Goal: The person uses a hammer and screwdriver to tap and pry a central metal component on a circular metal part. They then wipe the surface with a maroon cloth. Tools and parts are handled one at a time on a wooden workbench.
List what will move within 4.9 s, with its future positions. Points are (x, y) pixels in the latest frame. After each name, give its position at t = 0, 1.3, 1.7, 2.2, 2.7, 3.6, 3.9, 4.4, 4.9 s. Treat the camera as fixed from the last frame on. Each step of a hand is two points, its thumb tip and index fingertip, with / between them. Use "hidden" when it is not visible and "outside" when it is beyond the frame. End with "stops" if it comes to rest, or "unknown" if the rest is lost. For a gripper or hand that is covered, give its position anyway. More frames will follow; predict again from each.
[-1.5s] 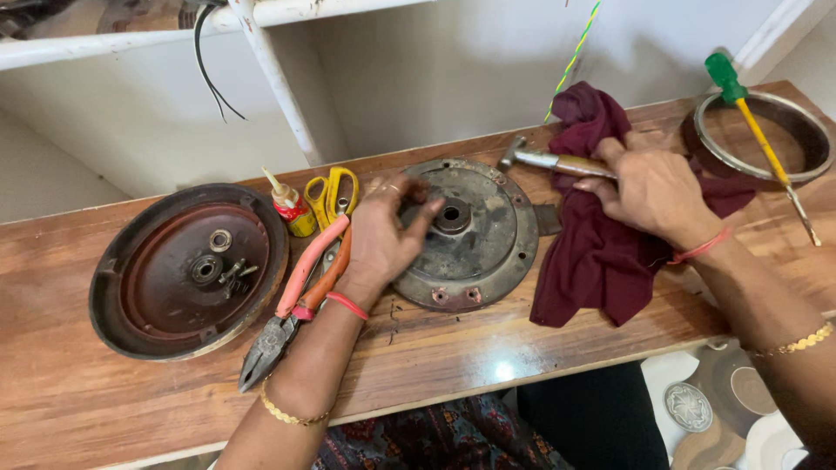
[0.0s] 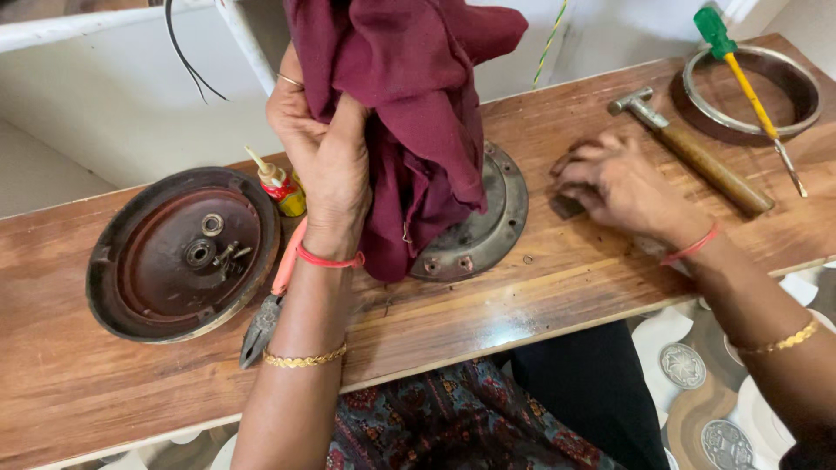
maroon cloth: (411, 117) (509, 166) (510, 170) (517, 150) (497, 216) (563, 232) (560, 239) (550, 187) (567, 209)
grey circular metal cover: (460, 215) (460, 215) (460, 215) (460, 215) (460, 215) (441, 205) (444, 214) stops
small dark sandpaper piece: (567, 205) (631, 198) stops
left hand: (367, 73)/(344, 39) (477, 172)/(472, 134) (478, 174)/(472, 134) (490, 179)/(480, 125) (460, 162)/(448, 116) (504, 257)/(447, 134) (496, 254)/(441, 149) (502, 242)/(439, 145) (491, 249)/(438, 150)
right hand: (568, 199)/(560, 189) (546, 277)/(544, 263) (547, 276)/(549, 257) (353, 248)/(332, 236) (378, 167)/(349, 93) (510, 216)/(529, 163) (523, 197)/(515, 168) (489, 146)/(461, 129) (512, 166)/(503, 145)

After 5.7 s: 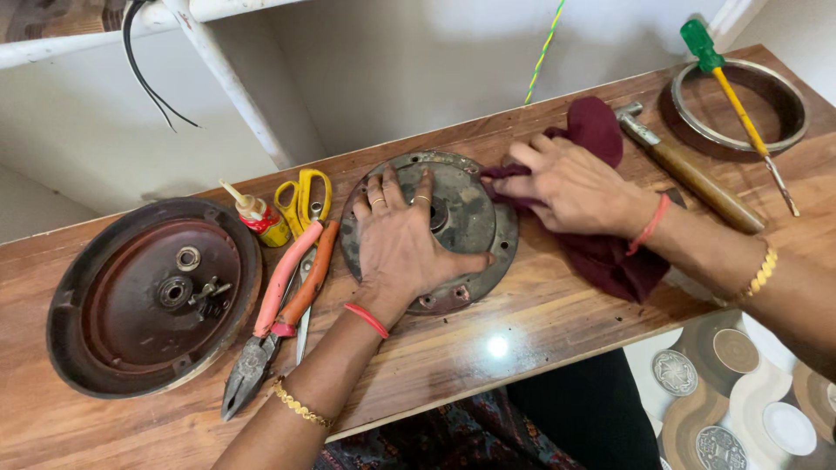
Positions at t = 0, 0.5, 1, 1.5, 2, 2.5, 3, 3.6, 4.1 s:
maroon cloth: (598, 215) (604, 207) (626, 213) (529, 238) (523, 225) (523, 225) (523, 225) (583, 246) (489, 236)
grey circular metal cover: (430, 232) (450, 228) (462, 235) (441, 241) (425, 242) (420, 240) (416, 248) (445, 253) (432, 242)
small dark sandpaper piece: (674, 198) (674, 198) (674, 198) (674, 198) (665, 210) (734, 102) (672, 181) (658, 191) (647, 200)
left hand: (484, 269)/(419, 173) (509, 251)/(421, 165) (498, 276)/(442, 165) (482, 262)/(420, 142) (484, 264)/(440, 163) (480, 263)/(439, 162) (482, 267)/(437, 159) (439, 299)/(389, 147) (435, 292)/(370, 145)
right hand: (534, 206)/(493, 188) (534, 197)/(510, 175) (552, 211)/(516, 185) (446, 229)/(426, 171) (654, 213)/(665, 205) (717, 109)/(722, 97) (618, 175)/(636, 123) (543, 250)/(501, 205) (444, 280)/(411, 255)

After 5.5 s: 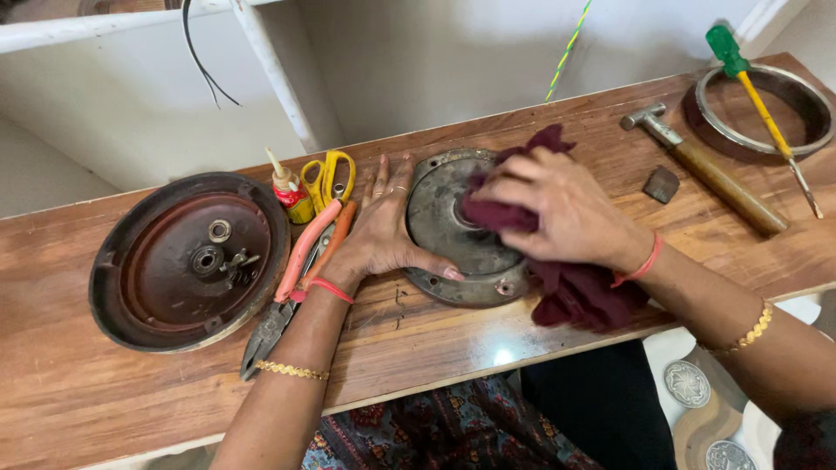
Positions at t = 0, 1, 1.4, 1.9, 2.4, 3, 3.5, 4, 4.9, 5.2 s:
maroon cloth: (555, 248) (558, 221) (558, 221) (435, 231) (426, 297) (401, 195) (374, 207) (381, 192) (436, 181) (523, 172)
small dark sandpaper piece: (661, 184) (702, 135) (744, 117) stops
left hand: (450, 282)/(405, 163) (393, 171)/(385, 142) (394, 176)/(394, 152) (437, 203)/(376, 101) (437, 229)/(400, 188) (446, 156)/(461, 113) (403, 155)/(438, 144) (408, 148)/(448, 131) (458, 82)/(454, 60) (534, 53)/(536, 28)
right hand: (502, 234)/(484, 196) (728, 138)/(719, 130) (537, 230)/(540, 140) (432, 171)/(430, 110) (466, 138)/(469, 140) (482, 147)/(474, 133) (486, 143)/(485, 127) (482, 144)/(481, 128) (545, 79)/(480, 72) (573, 100)/(537, 39)

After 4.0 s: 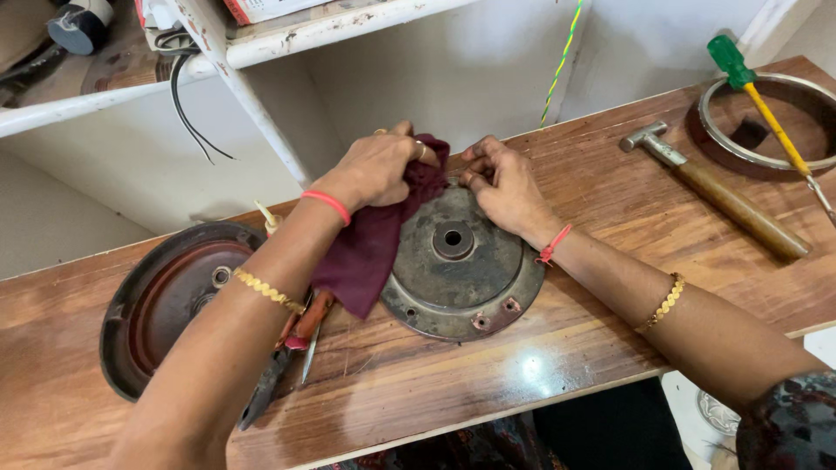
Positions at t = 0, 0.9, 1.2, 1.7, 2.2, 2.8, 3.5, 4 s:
maroon cloth: (376, 228) (422, 220) (510, 207) (534, 248) (605, 286) (511, 209) (621, 235) (601, 265)
grey circular metal cover: (458, 260) (454, 267) (454, 267) (455, 262) (455, 259) (454, 260) (447, 241) (443, 248)
left hand: (397, 187)/(437, 167) (431, 129)/(429, 105) (496, 103)/(505, 70) (475, 294)/(411, 176) (472, 260)/(417, 197) (471, 265)/(421, 200) (462, 225)/(385, 200) (469, 250)/(438, 177)
right hand: (471, 178)/(469, 162) (511, 125)/(452, 118) (543, 143)/(506, 82) (489, 222)/(477, 156) (523, 250)/(523, 212) (440, 191)/(420, 164) (571, 192)/(574, 139) (515, 229)/(500, 194)

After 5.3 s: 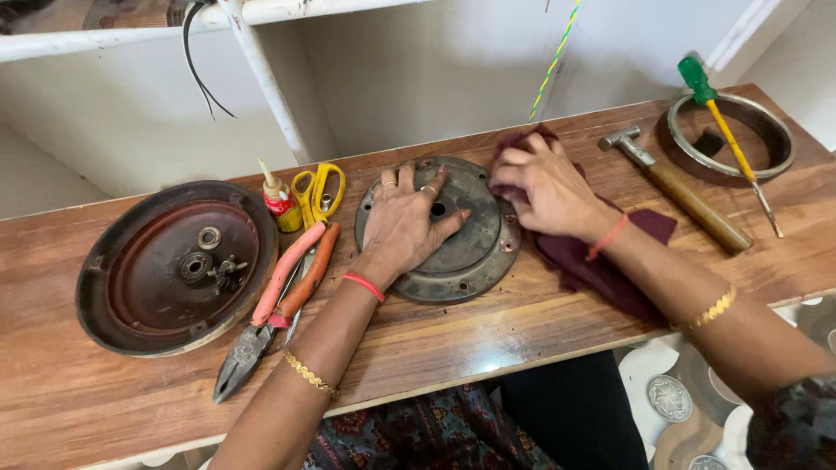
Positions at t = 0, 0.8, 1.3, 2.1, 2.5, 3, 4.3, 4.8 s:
maroon cloth: (581, 235) (590, 242) (624, 271) (618, 253) (563, 193) (611, 240) (596, 228) (563, 208)
left hand: (467, 217)/(442, 170) (494, 231)/(418, 180) (479, 218)/(459, 168) (479, 222)/(456, 174) (480, 221)/(456, 171) (475, 219)/(452, 174) stops
right hand: (512, 202)/(497, 190) (519, 197)/(502, 182) (534, 249)/(518, 224) (553, 253)/(518, 234) (509, 186)/(488, 176) (550, 239)/(520, 221) (514, 206)/(499, 198) (502, 182)/(486, 175)

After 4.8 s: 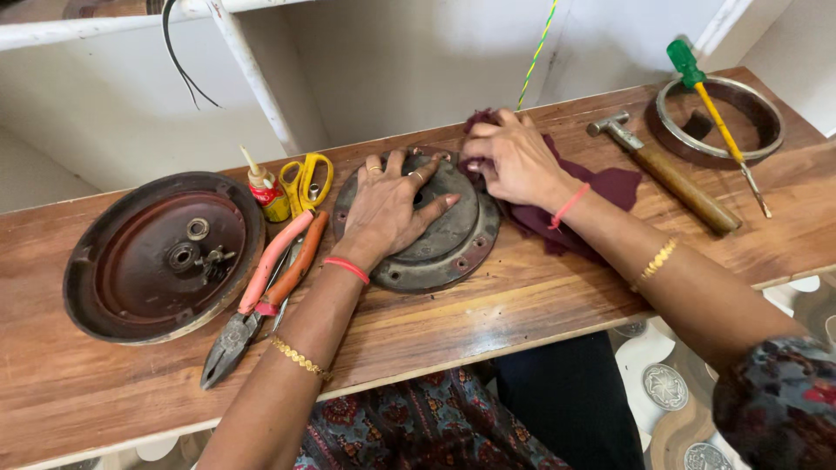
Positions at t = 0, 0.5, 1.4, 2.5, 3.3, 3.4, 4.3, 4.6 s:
maroon cloth: (549, 193) (591, 238) (593, 233) (555, 217) (549, 215) (527, 214) (579, 253) (563, 219)
left hand: (456, 201)/(437, 160) (452, 193)/(430, 152) (449, 199)/(398, 149) (392, 187)/(392, 159) (363, 185)/(369, 158) (362, 184)/(367, 155) (361, 181)/(368, 160) (385, 166)/(368, 164)
right hand: (488, 169)/(472, 161) (512, 239)/(498, 229) (512, 223)/(499, 213) (483, 229)/(461, 214) (491, 264)/(467, 259) (470, 275)/(448, 267) (485, 228)/(484, 213) (466, 206)/(459, 178)

